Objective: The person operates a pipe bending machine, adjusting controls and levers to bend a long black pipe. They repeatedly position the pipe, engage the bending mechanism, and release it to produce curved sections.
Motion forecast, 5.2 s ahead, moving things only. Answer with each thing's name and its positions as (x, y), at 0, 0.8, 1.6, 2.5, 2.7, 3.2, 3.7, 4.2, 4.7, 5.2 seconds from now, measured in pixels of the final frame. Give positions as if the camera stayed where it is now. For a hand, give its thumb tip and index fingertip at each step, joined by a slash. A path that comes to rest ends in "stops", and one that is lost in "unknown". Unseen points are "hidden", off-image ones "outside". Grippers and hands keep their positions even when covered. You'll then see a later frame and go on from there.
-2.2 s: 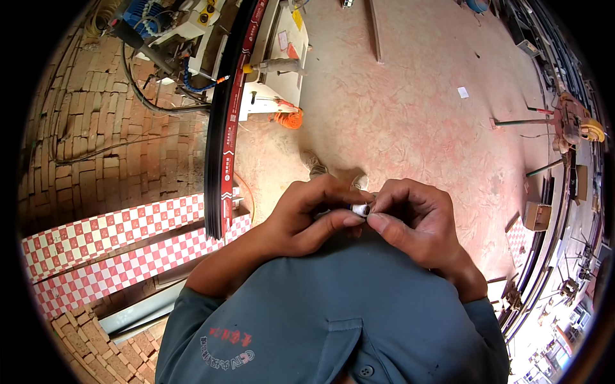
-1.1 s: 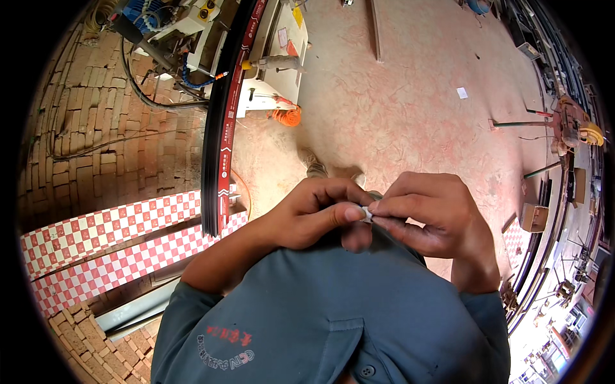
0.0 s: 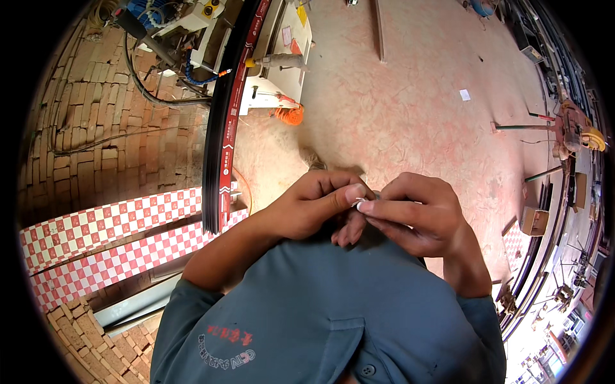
small brass fitting wrapped in white tape: (360, 204) (367, 205) (360, 201) (356, 194) (355, 197) (350, 188) (273, 142) (196, 98) (171, 98) (167, 72)
blue segmented coolant hose with orange nozzle: (190, 80) (190, 80) (190, 80) (190, 80) (190, 80) (190, 80) (190, 80) (190, 80) (190, 80) (197, 66)
left hand: (359, 186)/(369, 211) (361, 186)/(369, 205) (353, 180)/(369, 198) (351, 204)/(362, 185) (345, 205)/(362, 191) (341, 197)/(357, 178) (256, 139)/(270, 144) (189, 101)/(199, 99) (168, 100)/(172, 100) (163, 74)/(170, 74)
right hand: (375, 217)/(372, 209) (378, 217)/(380, 204) (371, 212)/(375, 207) (363, 206)/(369, 196) (365, 212)/(370, 203) (361, 197)/(369, 178) (279, 157)/(273, 131) (204, 95)/(195, 90) (206, 44)/(213, 48) (195, 39)/(198, 46)

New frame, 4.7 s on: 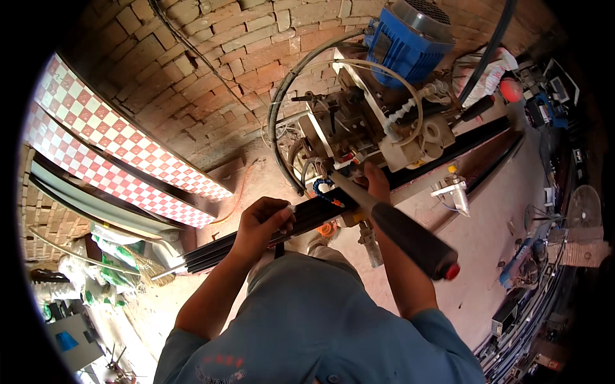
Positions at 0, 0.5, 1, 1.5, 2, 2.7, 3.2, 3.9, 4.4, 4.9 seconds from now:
small brass fitting wrapped in white tape: (290, 209) (319, 158) (350, 152) stops
blue segmented coolant hose with orange nozzle: (318, 189) (338, 186) (350, 184) (354, 185) stops
left hand: (286, 211)/(287, 206) (315, 158)/(316, 160) (348, 151)/(345, 151) (344, 154)/(342, 151) stops
right hand: (367, 162)/(363, 165) (371, 149)/(362, 152) (374, 150)/(360, 155) (368, 153)/(358, 157) (365, 152)/(356, 158) (358, 152)/(354, 151) (363, 150)/(356, 157) (360, 152)/(354, 157) stops

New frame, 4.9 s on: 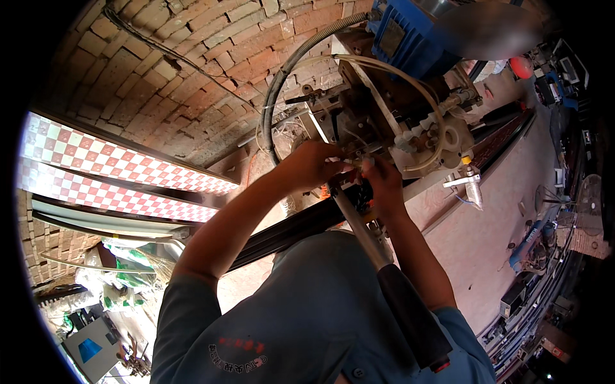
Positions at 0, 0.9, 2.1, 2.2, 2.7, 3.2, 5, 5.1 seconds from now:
small brass fitting wrapped in white tape: (351, 162) (351, 156) (356, 151) (357, 150) (356, 152) (355, 152) (356, 144) (355, 146)
blue segmented coolant hose with orange nozzle: (365, 196) (365, 188) (370, 181) (371, 182) (369, 183) (366, 183) (367, 171) (366, 173)
left hand: (346, 169)/(345, 160) (349, 164)/(339, 154) (350, 160)/(342, 153) (357, 160)/(344, 156) (348, 158)/(343, 149) (350, 146)/(345, 158) (351, 131)/(343, 153) (352, 133)/(345, 155)
right hand: (364, 163)/(361, 160) (363, 155)/(358, 157) (369, 144)/(362, 157) (371, 144)/(365, 156) (367, 145)/(361, 156) (365, 145)/(360, 156) (368, 140)/(363, 147) (367, 142)/(362, 145)

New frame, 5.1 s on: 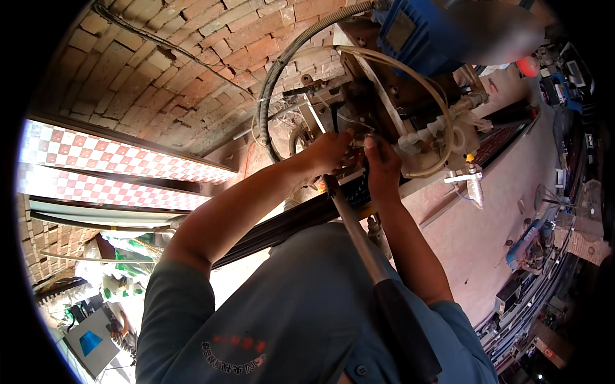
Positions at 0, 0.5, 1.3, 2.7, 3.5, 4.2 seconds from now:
small brass fitting wrapped in white tape: (356, 142) (363, 142) (375, 135) hidden hidden (369, 133)
blue segmented coolant hose with orange nozzle: (366, 171) (373, 171) (391, 167) (387, 183) (386, 176) (395, 166)
left hand: (352, 128)/(345, 152) (358, 132)/(355, 150) (371, 129)/(366, 150) (369, 123)/(365, 133) (368, 125)/(362, 130) (376, 151)/(365, 131)
right hand: (368, 139)/(363, 141) (374, 134)/(366, 147) (393, 156)/(389, 159) (393, 171)/(383, 173) (388, 168)/(378, 169) (402, 179)/(394, 182)

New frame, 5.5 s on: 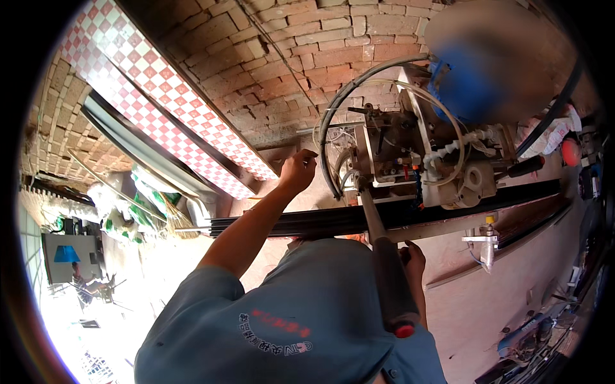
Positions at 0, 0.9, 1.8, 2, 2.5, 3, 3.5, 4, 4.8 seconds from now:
translucent yellowish tube: (437, 102) (437, 102) (437, 102) (437, 102) (437, 102) (437, 102) (437, 102) (437, 102) (408, 189)
left hand: (313, 159)/(314, 157) (320, 179)/(319, 180) (344, 192)/(346, 190) (337, 183)/(337, 183) (317, 173)/(319, 172) (309, 166)/(310, 166) (315, 176)/(317, 175) (325, 132)/(329, 130) (395, 172)/(403, 163)
right hand: (412, 245)/(405, 241) (383, 279)/(381, 278) (354, 269)/(355, 270) (353, 263)/(354, 263) (332, 212)/(337, 209) (327, 197)/(331, 197) (320, 199)/(324, 198) (324, 209)/(327, 210) (365, 246)/(369, 246)

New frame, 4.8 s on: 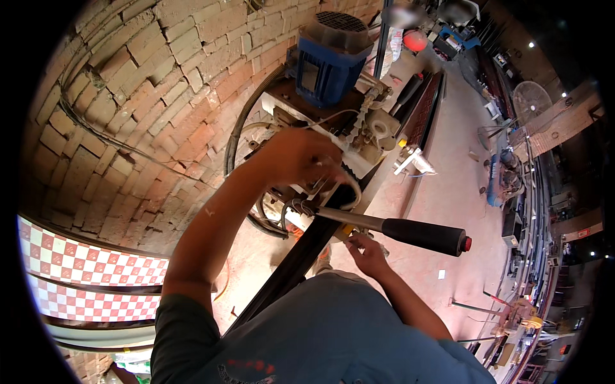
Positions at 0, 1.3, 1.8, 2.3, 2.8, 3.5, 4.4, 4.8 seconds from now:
translucent yellowish tube: (348, 179) (258, 154) (267, 152) (268, 152) (246, 146) (258, 136) (268, 136) (265, 136)
left hand: (336, 175)/(336, 164) (316, 194)/(307, 190) (327, 203)/(312, 204) (337, 203)/(319, 206) (298, 190)/(294, 190) (296, 185)/(300, 177) (307, 185)/(304, 184) (309, 186)/(303, 181)
right hand: (348, 245)/(350, 242) (361, 233)/(361, 237) (354, 238)/(355, 237) (348, 238)/(350, 231) (347, 234)/(347, 233) (349, 233)/(349, 231) (325, 163)/(320, 153) (324, 163)/(320, 155)

